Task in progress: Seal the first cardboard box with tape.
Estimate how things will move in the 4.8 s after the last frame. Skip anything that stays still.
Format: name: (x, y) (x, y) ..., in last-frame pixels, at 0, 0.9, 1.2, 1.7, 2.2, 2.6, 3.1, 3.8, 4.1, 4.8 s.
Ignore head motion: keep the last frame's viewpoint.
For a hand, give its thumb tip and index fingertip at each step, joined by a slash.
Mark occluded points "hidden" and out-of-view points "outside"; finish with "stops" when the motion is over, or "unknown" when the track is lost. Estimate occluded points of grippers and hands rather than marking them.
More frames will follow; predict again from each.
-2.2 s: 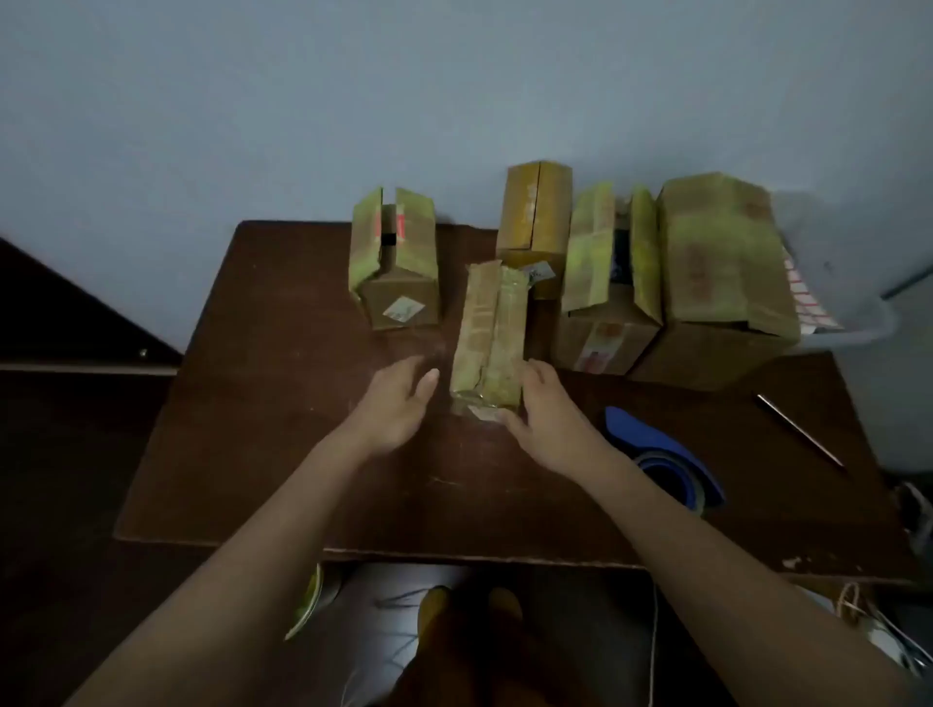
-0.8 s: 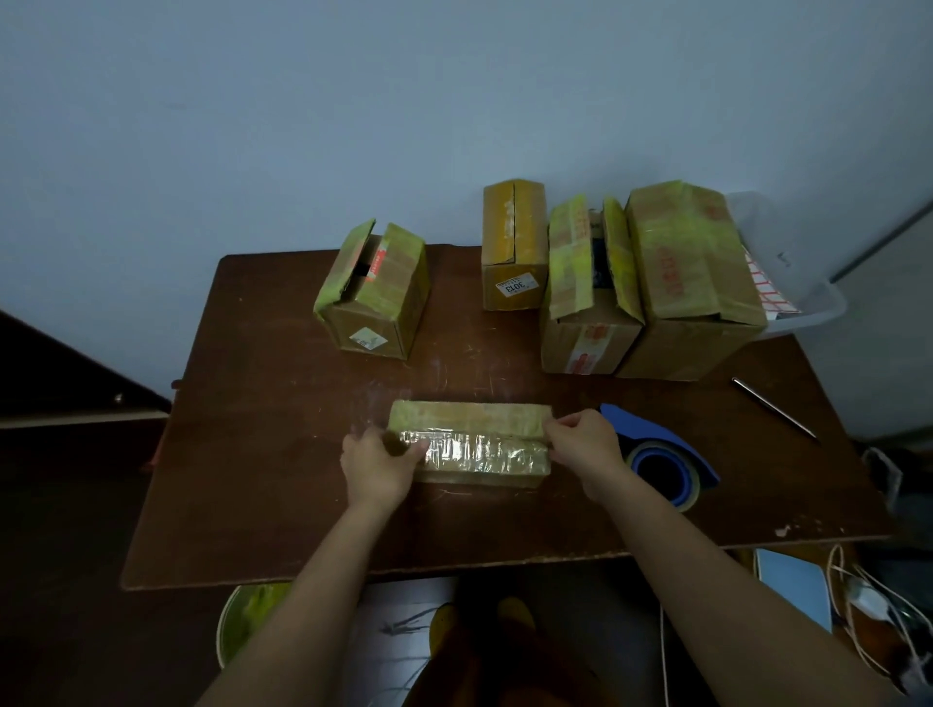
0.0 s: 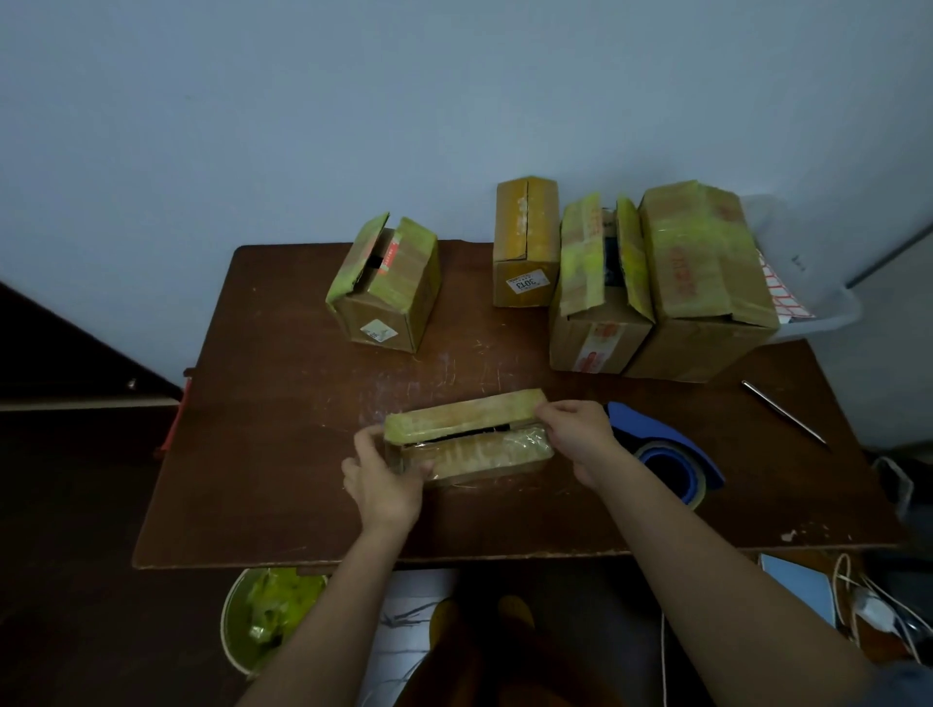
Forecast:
blue tape dispenser: (666, 455) (649, 460) (646, 460) (645, 447) (608, 382) (539, 373) (460, 403) (438, 432) (435, 431) (430, 430)
left hand: (429, 462)/(389, 434) (489, 423)/(487, 392) (556, 448)/(572, 440) (560, 430)/(573, 425) (597, 409)/(581, 380) (469, 415)/(482, 358) (394, 371)/(389, 387) (367, 434)/(367, 446) (370, 431)/(371, 440) (366, 420)/(367, 435)
right hand: (533, 407)/(532, 410) (640, 433)/(648, 387) (679, 471)/(678, 432) (673, 458)/(667, 439) (626, 399)/(643, 371) (553, 399)/(525, 328) (480, 424)/(439, 344) (472, 433)/(412, 381) (467, 436)/(409, 381) (452, 444)/(405, 381)

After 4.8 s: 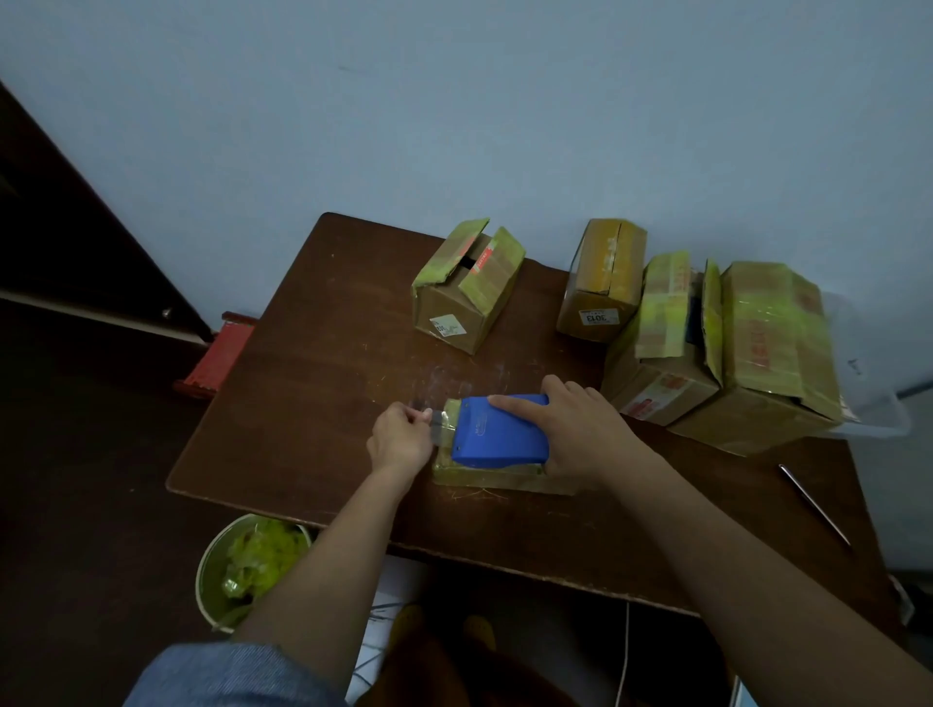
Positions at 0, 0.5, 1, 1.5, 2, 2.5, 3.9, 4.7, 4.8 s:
long narrow cardboard box: (504, 465) (504, 465) (504, 465) (505, 468) (501, 467) (505, 468) (525, 448) (527, 448) (536, 447)
blue tape dispenser: (504, 431) (503, 436) (503, 432) (500, 433) (501, 434) (508, 431) (584, 445) (593, 435) (621, 439)
left hand: (424, 406)/(422, 420) (423, 411)/(422, 425) (433, 419)/(433, 435) (435, 428)/(436, 411) (449, 487)/(448, 396) (455, 484)/(451, 399) (472, 498)/(466, 383) (474, 479)/(496, 395) (472, 479)/(495, 396)
right hand: (516, 450)/(487, 379) (506, 464)/(488, 386) (515, 456)/(490, 383) (510, 459)/(486, 384) (507, 462)/(485, 385) (523, 453)/(489, 383) (604, 456)/(565, 392) (613, 448)/(577, 383) (625, 459)/(599, 388)

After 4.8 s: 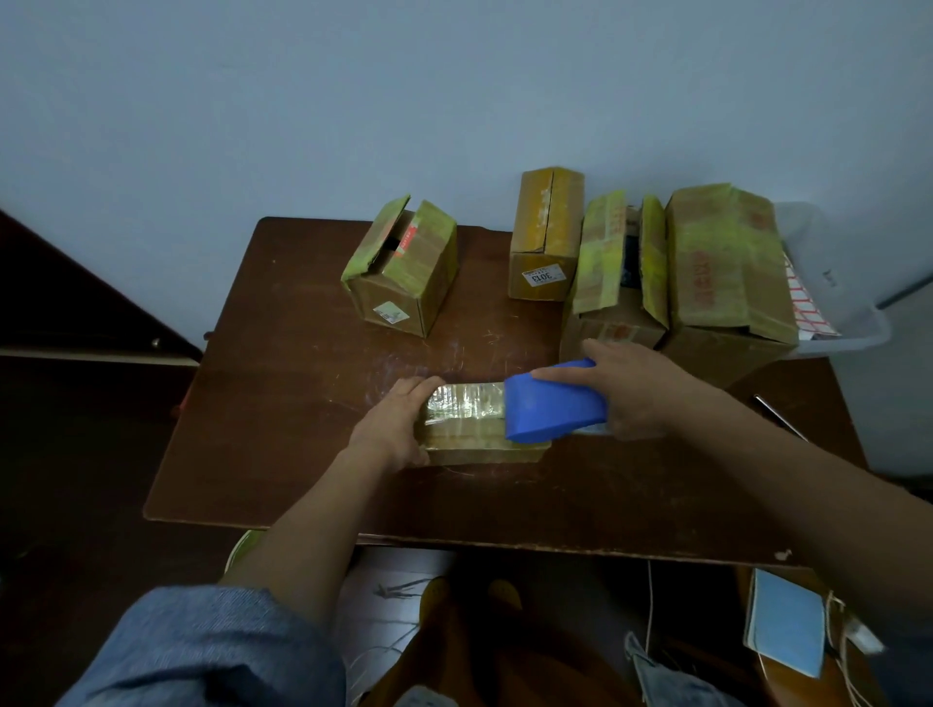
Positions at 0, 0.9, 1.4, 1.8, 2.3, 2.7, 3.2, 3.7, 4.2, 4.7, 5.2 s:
long narrow cardboard box: (481, 423) (480, 423) (461, 427) (463, 429) (462, 429) (462, 428) (474, 425) (460, 427) stops
blue tape dispenser: (558, 402) (603, 404) (583, 418) (606, 412) (629, 413) (613, 419) (602, 428) (597, 430) stops
left hand: (426, 464)/(440, 378) (420, 463)/(439, 379) (477, 470)/(476, 370) (474, 463)/(477, 381) (473, 469)/(476, 381) (475, 468)/(473, 381) (462, 429)/(401, 373) (431, 446)/(393, 426) (443, 451)/(438, 389) (438, 453)/(464, 395) (463, 464)/(491, 400)
right hand: (566, 422)/(529, 355) (616, 423)/(576, 358) (609, 432)/(554, 374) (618, 433)/(584, 365) (661, 424)/(604, 366) (639, 437)/(585, 376) (627, 446)/(582, 384) (610, 450)/(581, 383) (604, 457)/(575, 389) (608, 459)/(580, 390) (612, 458)/(582, 390)

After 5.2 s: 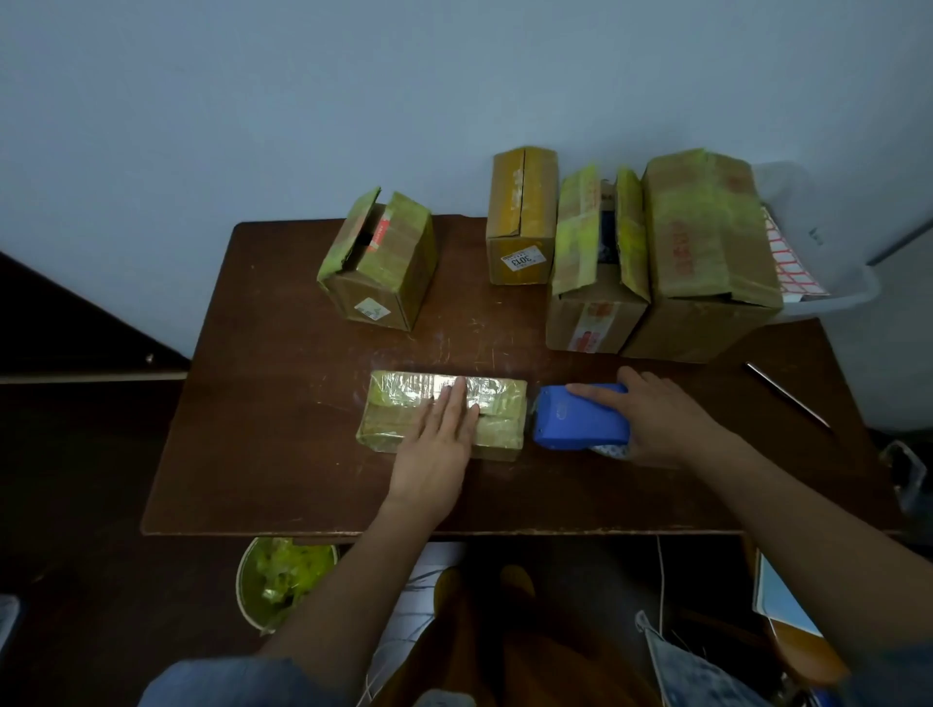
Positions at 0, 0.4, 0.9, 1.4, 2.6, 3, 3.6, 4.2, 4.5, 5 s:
blue tape dispenser: (585, 417) (590, 419) (594, 419) (590, 417) (641, 444) (624, 400) (618, 426) stops
left hand: (453, 455)/(476, 389) (454, 470)/(495, 392) (467, 465)/(508, 391) (471, 454)/(522, 396) (519, 439)/(533, 391) (522, 438)/(526, 385) (422, 388)/(409, 350) (378, 420)/(358, 386) (373, 414)/(373, 394) (420, 401)/(379, 404)
right hand: (602, 437)/(567, 372) (607, 442)/(574, 374) (610, 441)/(579, 373) (609, 439)/(574, 371) (650, 447)/(622, 400) (622, 426)/(607, 365) (547, 424)/(556, 384) (494, 430)/(529, 385) (501, 432)/(535, 391) (446, 414)/(530, 372)

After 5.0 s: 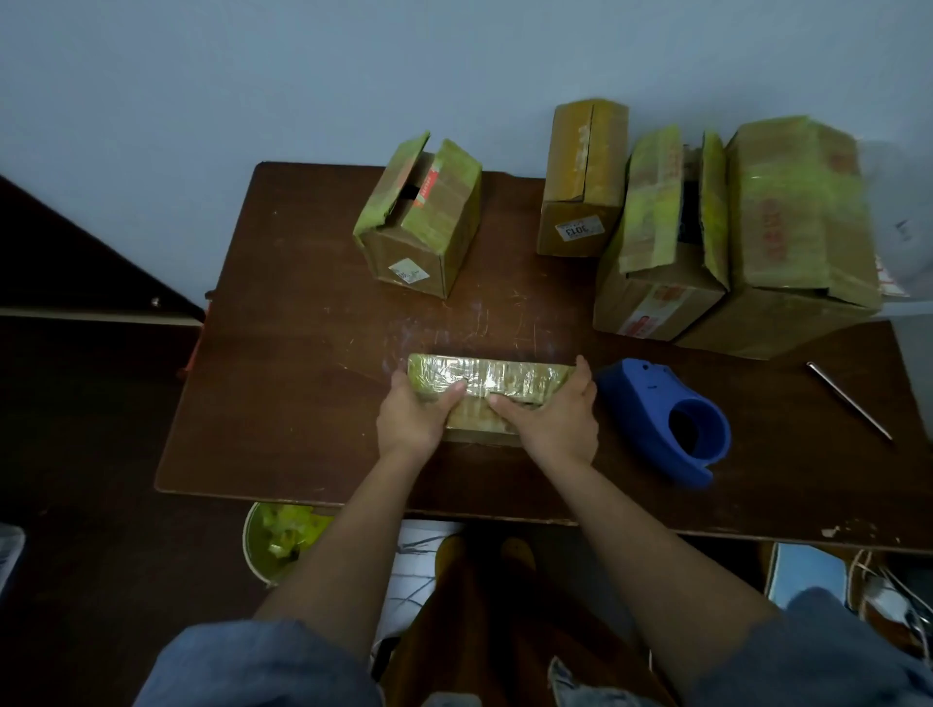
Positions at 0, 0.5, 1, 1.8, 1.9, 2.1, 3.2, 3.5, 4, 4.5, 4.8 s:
long narrow cardboard box: (488, 396) (493, 399) (489, 400) (513, 374) (520, 354) (515, 354) (527, 359) stops
blue tape dispenser: (666, 420) (666, 420) (666, 420) (666, 420) (666, 420) (666, 420) (639, 404) (620, 395) (611, 406) (597, 414) (595, 438)
left hand: (460, 378)/(412, 376) (415, 370)/(424, 402) (423, 365)/(418, 338) (481, 354)/(427, 323) (522, 397)/(466, 349) (504, 428)/(488, 361) (510, 390)/(517, 337) (526, 377)/(553, 322) (533, 372)/(561, 344) (546, 393)/(566, 388) (532, 380)/(534, 399)
right hand: (489, 395)/(581, 355) (551, 384)/(578, 352) (543, 379)/(541, 359) (555, 396)/(566, 410) (537, 398)/(549, 390) (525, 423)/(545, 376) (618, 426)/(640, 418) (612, 424)/(625, 409) (613, 442)/(618, 413) (605, 458)/(605, 419) (587, 492)/(603, 443)

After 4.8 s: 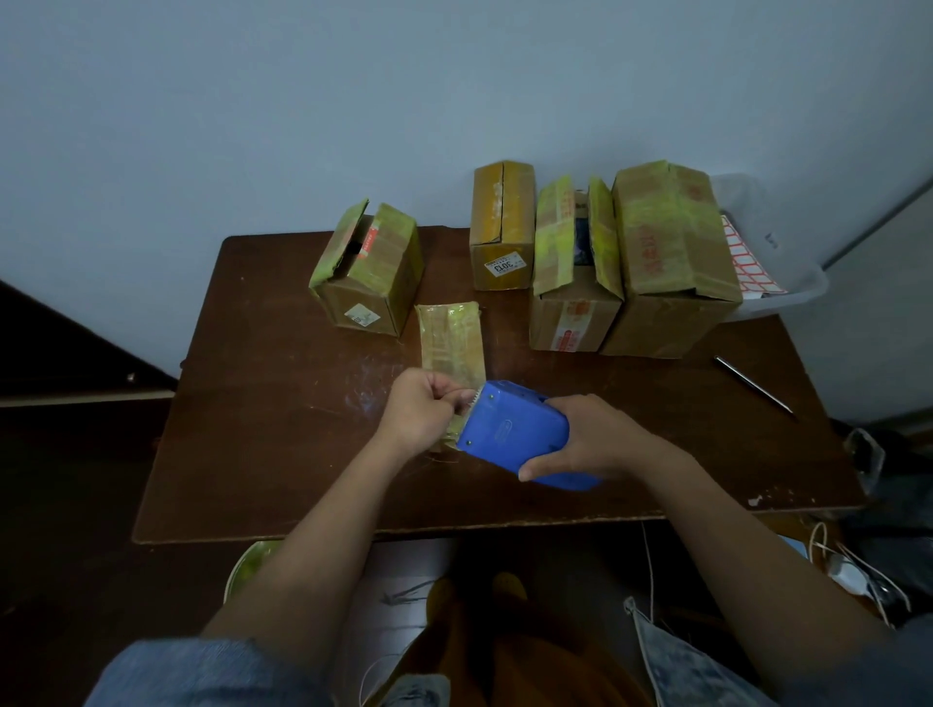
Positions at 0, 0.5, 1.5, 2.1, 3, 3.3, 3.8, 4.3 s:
blue tape dispenser: (525, 433) (533, 436) (572, 428) (567, 426) (557, 437) (557, 435) (575, 430) (574, 427)
left hand: (465, 389)/(469, 405) (439, 393)/(443, 403) (411, 420)/(422, 441) (410, 423)/(420, 435) (428, 438)/(411, 440) (422, 408)/(433, 391) (487, 423)/(492, 380) (485, 424)/(496, 382)
right hand: (514, 474)/(531, 436) (519, 469)/(539, 448) (539, 445)/(584, 421) (536, 444)/(580, 420) (531, 455)/(572, 435) (529, 450)/(564, 440) (555, 454)/(581, 441) (541, 436)/(587, 429)

